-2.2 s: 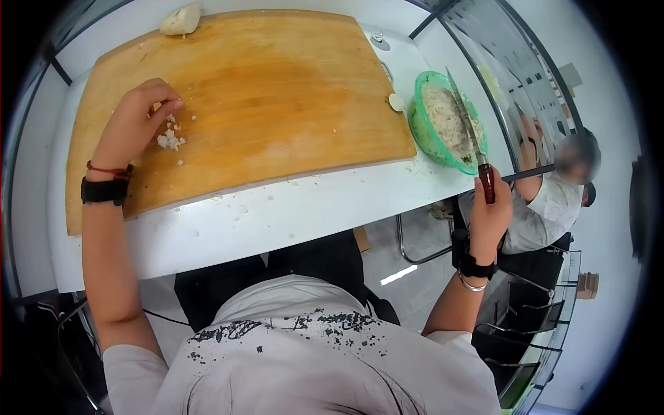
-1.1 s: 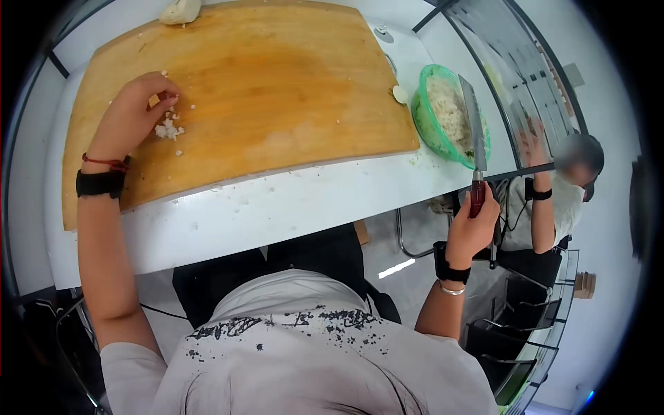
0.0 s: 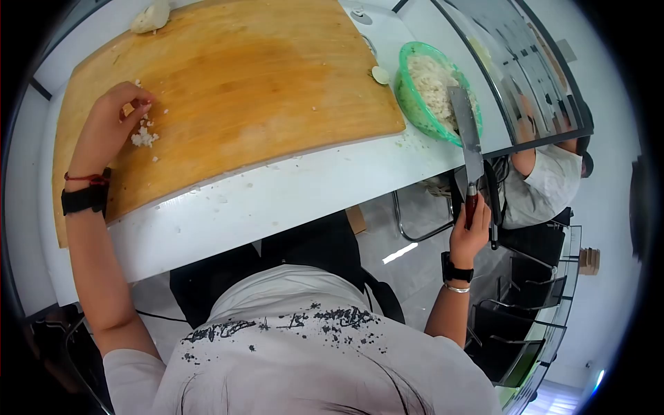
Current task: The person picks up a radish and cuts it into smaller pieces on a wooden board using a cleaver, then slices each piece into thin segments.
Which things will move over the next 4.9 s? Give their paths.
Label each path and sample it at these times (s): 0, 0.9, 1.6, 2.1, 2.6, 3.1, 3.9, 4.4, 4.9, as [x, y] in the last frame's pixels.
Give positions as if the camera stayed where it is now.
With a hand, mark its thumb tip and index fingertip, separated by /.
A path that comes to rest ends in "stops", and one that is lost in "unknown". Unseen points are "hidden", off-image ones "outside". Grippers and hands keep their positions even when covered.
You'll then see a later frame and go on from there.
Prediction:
cleaver with dark red handle: [468, 139] [472, 122] [514, 117] [278, 35] [170, 59] [151, 82] [175, 100] [85, 139] [154, 87]
left hand: [142, 105]/[146, 101] [140, 102]/[139, 98] [133, 103]/[143, 85] [129, 100]/[138, 84] [79, 89]/[81, 88] [48, 96]/[50, 101] [48, 99]/[48, 108] [50, 96]/[50, 102] [64, 97]/[64, 100]
right hand: [466, 204]/[479, 191] [479, 184]/[492, 170] [514, 207]/[524, 194] [336, 74]/[345, 66] [222, 79]/[232, 57] [223, 119]/[226, 96] [238, 120]/[240, 123] [113, 151]/[128, 149] [203, 99]/[207, 105]

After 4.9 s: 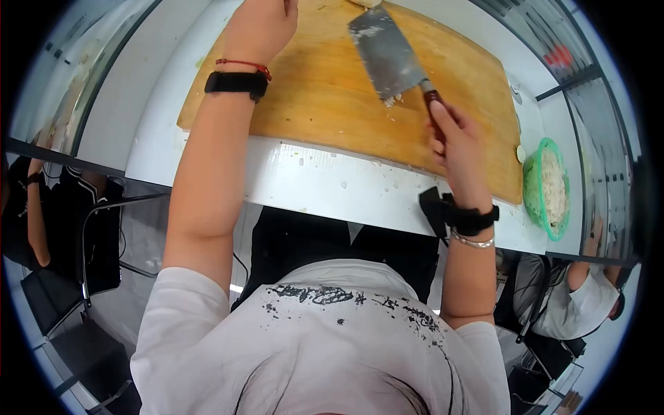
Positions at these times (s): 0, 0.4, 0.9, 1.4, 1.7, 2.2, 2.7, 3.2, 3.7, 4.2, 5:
cleaver with dark red handle: [393, 62] [425, 48] [402, 79] [469, 118] [443, 113] [387, 89] [384, 90] [505, 108] [585, 190] [573, 207] [562, 235]
small pile of diced radish: [392, 100] [392, 100] [386, 87] [387, 89] [387, 89] [363, 78] [366, 74] [491, 83] hidden hidden hidden
left hand: outside/[284, 2] [303, 6]/[301, 10] [300, 4]/[297, 5] [338, 57]/[340, 44] [351, 75]/[358, 60] [349, 73]/[357, 62] [357, 61]/[376, 57] [359, 47]/[361, 41] [361, 60]/[360, 56] [354, 58]/[361, 54] [352, 60]/[358, 58]
right hand: [436, 103]/[426, 107] [466, 86]/[469, 79] [470, 133]/[472, 112] [499, 177]/[487, 175] [470, 175]/[457, 167] [408, 148]/[396, 144] [417, 149]/[401, 152] [524, 187]/[508, 178] [575, 238]/[585, 233] [556, 254]/[570, 245] [535, 278]/[551, 270]

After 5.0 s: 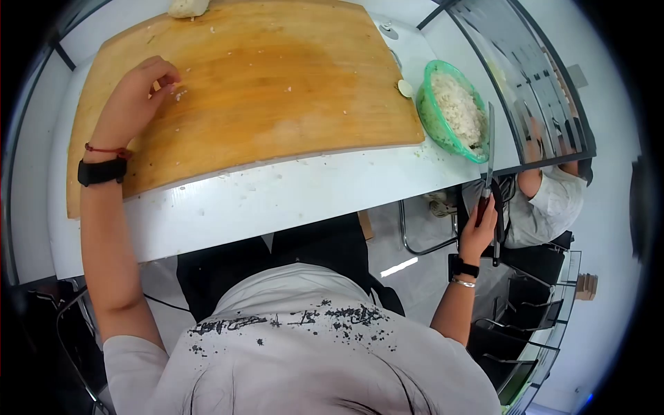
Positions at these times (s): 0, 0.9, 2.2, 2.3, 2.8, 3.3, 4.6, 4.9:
cleaver with dark red handle: [491, 153] [526, 164] [331, 28] [329, 27] [308, 36] [272, 17] [222, 6] [217, 9]
white radish chunk: [189, 7] [189, 7] [191, 6] [191, 5] [216, 56] [216, 67] [204, 42] [205, 43]
left hand: [168, 86]/[171, 82] [162, 82]/[169, 70] [186, 22]/outside [188, 21]/outside [203, 67]/[231, 32] [203, 95]/[220, 38] [207, 57]/[190, 40] [210, 60]/[192, 40]
right hand: [477, 207]/[492, 193] [508, 240]/[526, 229] [377, 78]/[375, 67] [375, 80]/[376, 70] [346, 91]/[345, 86] [311, 103]/[311, 110] [275, 64]/[275, 79] [273, 62]/[277, 82]

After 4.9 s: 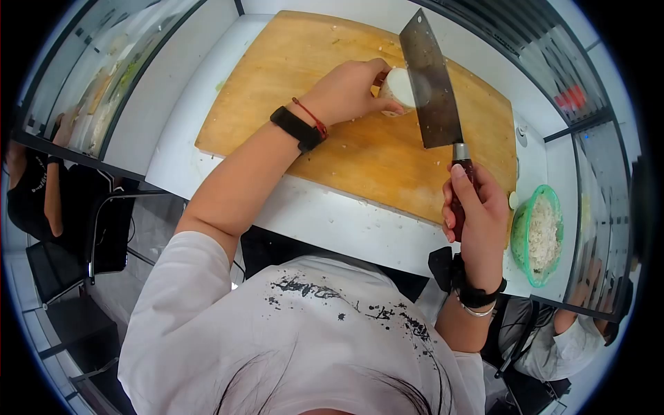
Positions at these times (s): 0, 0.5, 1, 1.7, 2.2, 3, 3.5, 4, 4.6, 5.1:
cleaver with dark red handle: [434, 89] [435, 92] [436, 100] [437, 96] [436, 94] [432, 100] [426, 103] [424, 102] [419, 97] [418, 99]
white radish chunk: [397, 91] [399, 92] [398, 93] [398, 92] [385, 101] stops
left hand: [397, 109]/[386, 80] [399, 112]/[389, 78] [398, 112]/[386, 79] [396, 108]/[384, 80] [407, 28]/[413, 4] [416, 49]/[428, 31] [415, 50]/[419, 34] [416, 53]/[419, 38] [403, 41]/[413, 35] [400, 43]/[408, 36]
right hand: [456, 165]/[447, 175] [459, 166]/[449, 174] [462, 177]/[452, 190] [468, 156]/[463, 174] [466, 153]/[465, 177] [463, 151]/[457, 170] [457, 151]/[452, 171] [452, 153]/[451, 175] [448, 145]/[446, 169] [454, 153]/[449, 173]

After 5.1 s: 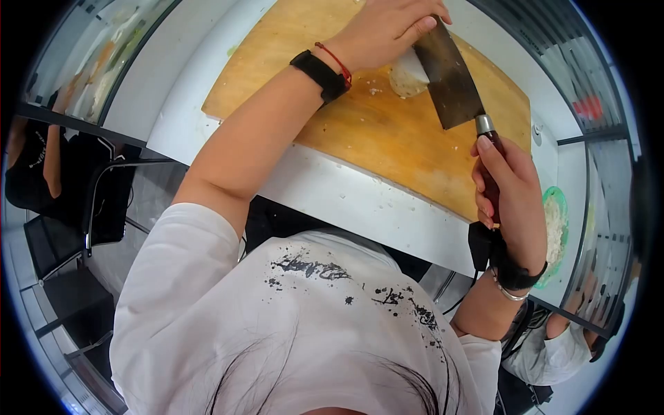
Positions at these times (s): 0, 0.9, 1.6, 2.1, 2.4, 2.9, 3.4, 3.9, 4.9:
cleaver with dark red handle: [450, 79] [450, 90] [450, 93] [449, 98] [450, 99] [444, 92] [439, 89] [446, 103] [439, 100]
left hand: [435, 20]/[443, 16] [435, 31]/[445, 26] [431, 31]/[440, 27] [435, 36]/[442, 32] [436, 36]/[445, 33] [433, 32]/[441, 29] [422, 30]/[430, 27] [433, 41]/[440, 38] [426, 38]/[434, 37]
right hand: [483, 139]/[475, 159] [472, 154]/[464, 172] [477, 148]/[468, 167] [471, 156]/[469, 181] [470, 156]/[466, 180] [460, 145]/[459, 170] [461, 143]/[459, 168] [465, 154]/[463, 181] [457, 154]/[456, 170]

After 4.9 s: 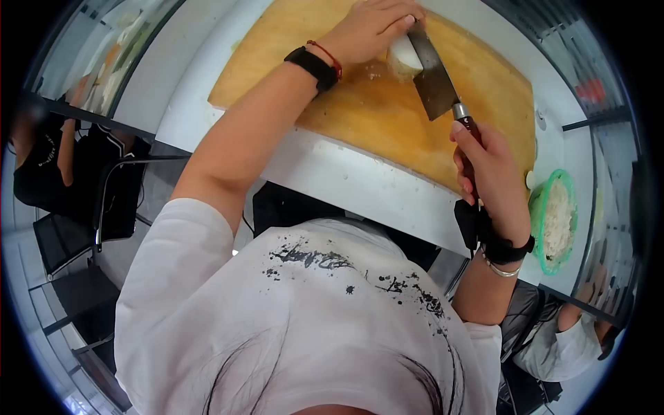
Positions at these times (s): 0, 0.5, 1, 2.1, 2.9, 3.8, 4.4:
cleaver with dark red handle: [433, 77] [430, 76] [430, 70] [429, 72] [428, 86] [455, 92] [471, 102]
white radish chunk: [405, 59] [405, 59] [405, 59] [405, 59] [405, 59] [404, 104] [410, 68]
left hand: [416, 20]/[424, 19] [445, 15]/[433, 16] [445, 9]/[433, 17] [432, 5]/[424, 15] [437, 18]/[431, 9] [393, 112]/[395, 87] [405, 79]/[405, 51]
right hand: [454, 127]/[454, 145] [456, 123]/[462, 148] [460, 109]/[467, 133] [462, 112]/[469, 136] [459, 129]/[466, 147] [487, 158]/[475, 153] [496, 170]/[485, 164]

